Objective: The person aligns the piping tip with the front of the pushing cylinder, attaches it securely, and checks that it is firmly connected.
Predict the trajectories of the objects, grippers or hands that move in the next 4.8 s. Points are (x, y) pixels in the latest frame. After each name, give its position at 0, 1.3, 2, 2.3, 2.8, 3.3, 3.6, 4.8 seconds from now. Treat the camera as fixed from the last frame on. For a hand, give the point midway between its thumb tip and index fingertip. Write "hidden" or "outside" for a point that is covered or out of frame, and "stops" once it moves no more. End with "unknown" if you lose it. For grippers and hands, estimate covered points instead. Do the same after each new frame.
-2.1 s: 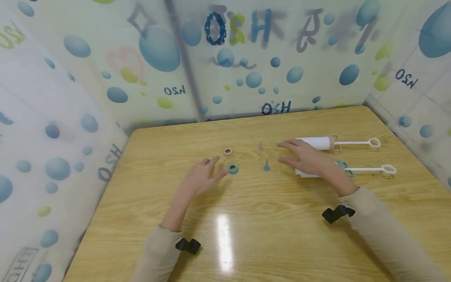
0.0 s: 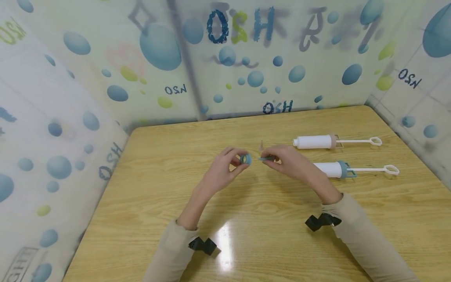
blue screw collar: (246, 160) (251, 155) (256, 160) (258, 161) (257, 161) (255, 159) (254, 159) (251, 157)
blue piping tip: (266, 159) (253, 154) (245, 158) (246, 164) (245, 163) (242, 162) (241, 161) (238, 159)
left hand: (244, 161) (249, 157) (253, 162) (255, 164) (254, 164) (251, 161) (251, 161) (247, 158)
right hand: (258, 162) (255, 156) (257, 157) (258, 157) (258, 158) (265, 158) (278, 159) (319, 171)

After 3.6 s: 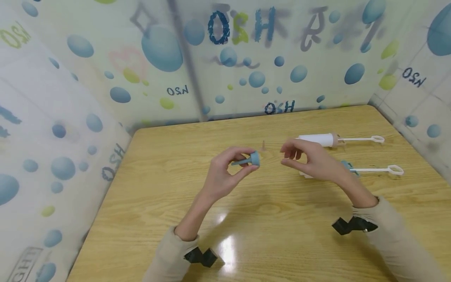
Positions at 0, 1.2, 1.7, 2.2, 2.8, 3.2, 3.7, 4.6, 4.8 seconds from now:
white piping syringe with blue cap: (345, 167) (324, 170) (322, 164) (312, 159) (297, 158) (291, 156) (286, 156) (283, 153) (282, 152)
right hand: (279, 160) (322, 172) (321, 167) (311, 163) (293, 162) (291, 161) (287, 162) stops

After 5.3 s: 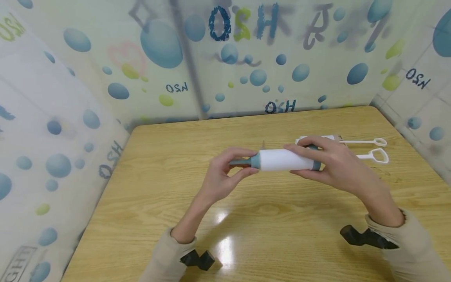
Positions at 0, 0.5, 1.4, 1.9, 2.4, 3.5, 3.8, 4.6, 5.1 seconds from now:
blue screw collar: (255, 161) (253, 161) (252, 163) (253, 161) (254, 160) (251, 166) (253, 165) (249, 169) (248, 168)
white piping syringe with blue cap: (289, 160) (286, 160) (285, 162) (287, 162) (287, 161) (284, 167) (286, 166) (275, 169) (272, 168)
right hand: (287, 162) (284, 162) (284, 164) (285, 164) (286, 164) (282, 170) (284, 168) (276, 170) (270, 168)

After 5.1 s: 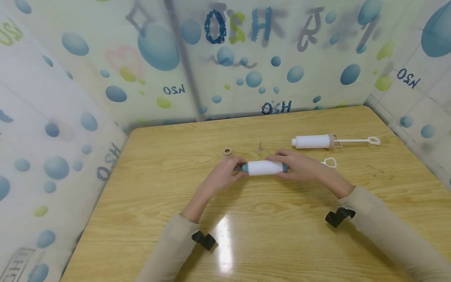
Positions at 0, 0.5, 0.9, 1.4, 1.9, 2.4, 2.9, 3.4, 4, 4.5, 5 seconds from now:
pink screw collar: (227, 151) (227, 151) (227, 151) (227, 151) (227, 151) (227, 150) (229, 149) (240, 142) (246, 131) (246, 135) (247, 135)
pink piping tip: (260, 147) (260, 147) (260, 147) (260, 147) (260, 147) (260, 145) (261, 145) (258, 139) (259, 130) (253, 136) (246, 135)
left hand: (244, 171) (243, 170) (236, 160) (221, 150) (223, 149) (229, 151) (229, 149) (238, 142) (244, 133) (244, 137) (245, 137)
right hand: (267, 168) (266, 168) (269, 156) (268, 144) (260, 143) (254, 148) (256, 147) (254, 141) (258, 133) (252, 138) (252, 138)

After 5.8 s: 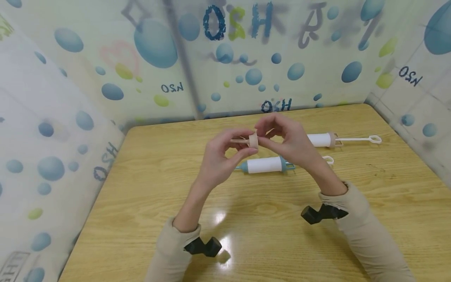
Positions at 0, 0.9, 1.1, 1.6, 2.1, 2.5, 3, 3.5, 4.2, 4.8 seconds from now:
white piping syringe with pink cap: (319, 140) (319, 140) (319, 140) (319, 140) (319, 140) (319, 143) (326, 130) hidden (291, 142) (282, 143)
right hand: (254, 135) (260, 133) (267, 133) (289, 134) (307, 137) (309, 142) (310, 130) (294, 131) (273, 143) (271, 147)

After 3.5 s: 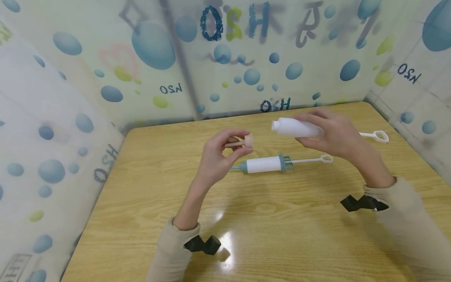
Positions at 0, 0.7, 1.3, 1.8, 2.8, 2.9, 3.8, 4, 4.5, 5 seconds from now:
white piping syringe with pink cap: hidden (278, 140) (268, 142) (268, 142) (267, 142) (268, 142) (274, 143) stops
right hand: (292, 130) (271, 143) (269, 146) (268, 145) (267, 145) (268, 145) (268, 147) stops

